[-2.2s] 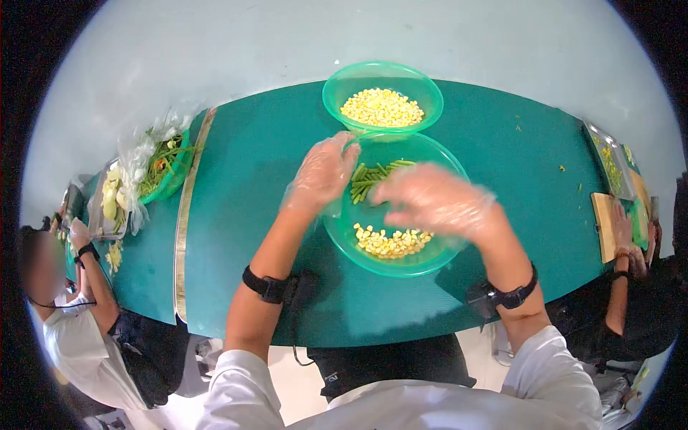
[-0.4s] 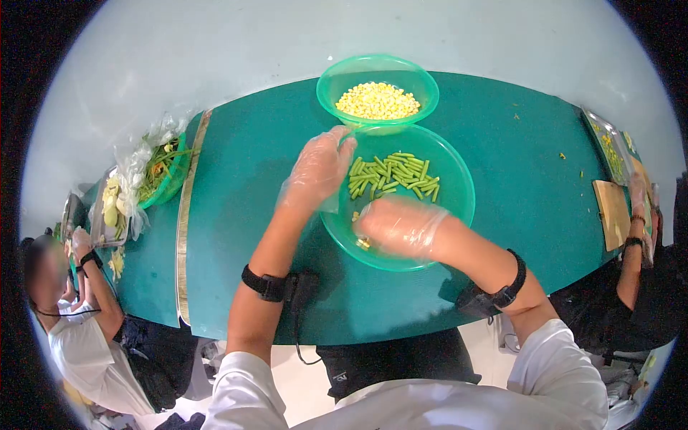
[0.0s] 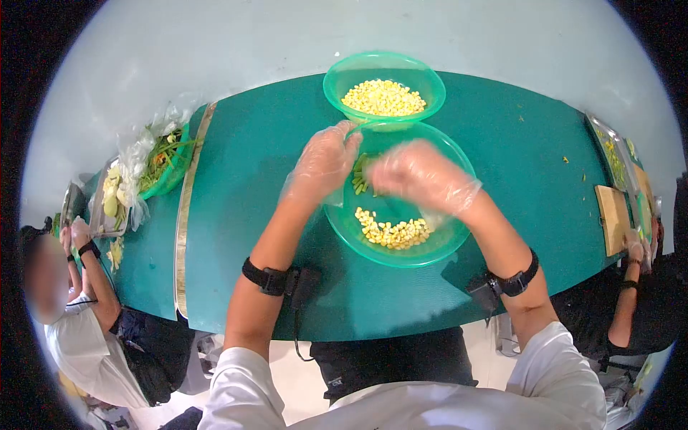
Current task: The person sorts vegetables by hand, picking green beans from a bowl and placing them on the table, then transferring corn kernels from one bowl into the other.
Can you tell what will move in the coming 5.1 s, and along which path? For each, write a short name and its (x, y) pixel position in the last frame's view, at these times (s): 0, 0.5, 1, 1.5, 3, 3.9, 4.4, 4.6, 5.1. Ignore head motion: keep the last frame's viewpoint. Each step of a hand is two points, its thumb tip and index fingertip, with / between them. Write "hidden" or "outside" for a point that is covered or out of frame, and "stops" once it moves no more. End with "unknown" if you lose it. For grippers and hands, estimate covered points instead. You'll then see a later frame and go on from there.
right hand: (378, 185)/(380, 180) (414, 180)/(416, 179) (420, 107)/(414, 73) (387, 226)/(381, 216) (378, 213)/(366, 196) (381, 194)/(376, 189) (427, 121)/(424, 115) (436, 180)/(430, 177) (412, 149)/(403, 140)

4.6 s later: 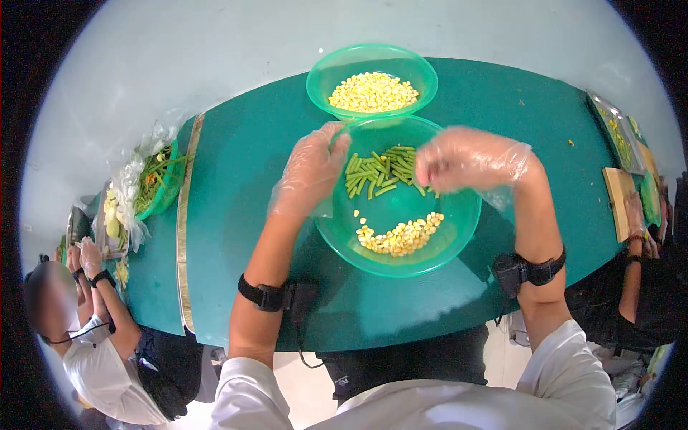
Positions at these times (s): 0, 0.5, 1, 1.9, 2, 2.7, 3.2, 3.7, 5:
right hand: (432, 180)/(425, 176) (404, 147)/(393, 138) (404, 170)/(391, 167) (408, 171)/(394, 171) (407, 170)/(394, 170) (405, 168)/(402, 165) (413, 176)/(409, 172) (414, 177)/(412, 173) (400, 117)/(394, 100)

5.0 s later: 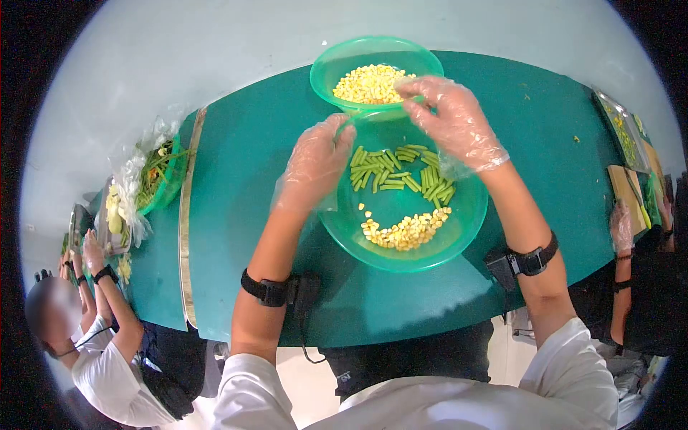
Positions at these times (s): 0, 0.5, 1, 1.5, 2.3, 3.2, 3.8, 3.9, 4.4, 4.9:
right hand: (407, 109)/(400, 92) (375, 226)/(371, 218) (378, 230)/(375, 226) (384, 125)/(376, 106) (378, 228)/(370, 218) (382, 218)/(377, 216) (422, 88)/(421, 82) (425, 89)/(421, 82) (438, 189)/(431, 186) (416, 142)/(411, 129)

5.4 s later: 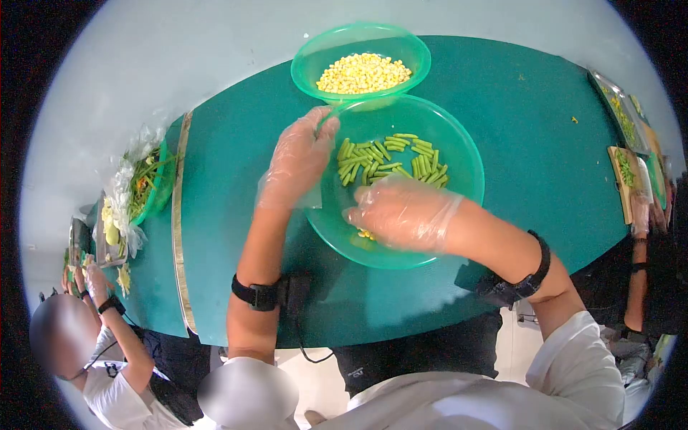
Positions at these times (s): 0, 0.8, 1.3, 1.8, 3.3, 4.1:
left hand: (335, 122)/(329, 114) (336, 121)/(330, 114) (336, 120)/(332, 112) (330, 127)/(322, 110) (409, 222)/(445, 204) (411, 209)/(414, 198)
right hand: (376, 228)/(368, 218) (376, 205)/(365, 204) (388, 97)/(380, 73) (432, 148)/(426, 139) (388, 123)/(391, 123) (386, 126)/(391, 125)

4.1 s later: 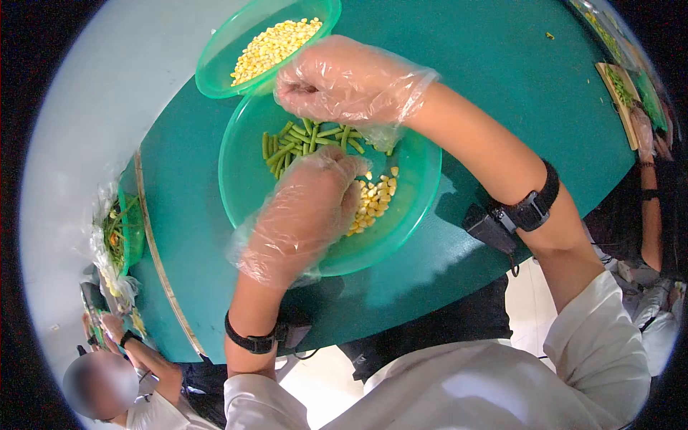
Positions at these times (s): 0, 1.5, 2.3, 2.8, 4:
left hand: (357, 189)/(358, 174) (352, 198)/(352, 188) (350, 203)/(341, 199) (337, 166)/(328, 162) (277, 107)/(278, 121)
right hand: (288, 105)/(300, 98) (291, 105)/(302, 97) (291, 107)/(302, 98) (294, 108)/(304, 101) (292, 77)/(295, 69)

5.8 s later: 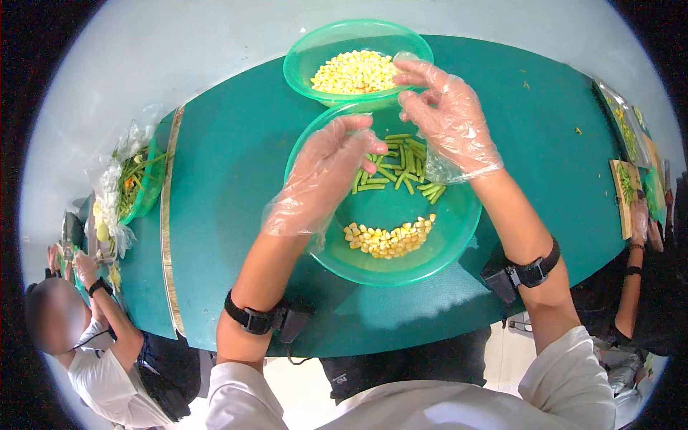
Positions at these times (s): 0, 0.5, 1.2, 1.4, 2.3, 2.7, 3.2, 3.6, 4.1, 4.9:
yellow corn kernel: hidden hidden hidden hidden (402, 156) (375, 122) hidden hidden hidden hidden
left hand: (371, 132)/(371, 127) (400, 212)/(407, 195) (398, 239)/(428, 228) (396, 240)/(414, 232) (394, 155)/(396, 155) (366, 118)/(373, 121) (340, 106)/(356, 113) (325, 98)/(354, 106) (313, 94)/(366, 93) (403, 176)/(401, 165)
right hand: (404, 95)/(399, 70) (401, 96)/(392, 81) (397, 99)/(390, 91) (397, 100)/(390, 94) (391, 104)/(379, 101) (375, 130)/(373, 116) (389, 120)/(388, 114) (391, 106)/(379, 82) (374, 153)/(368, 144) (403, 102)/(396, 82)

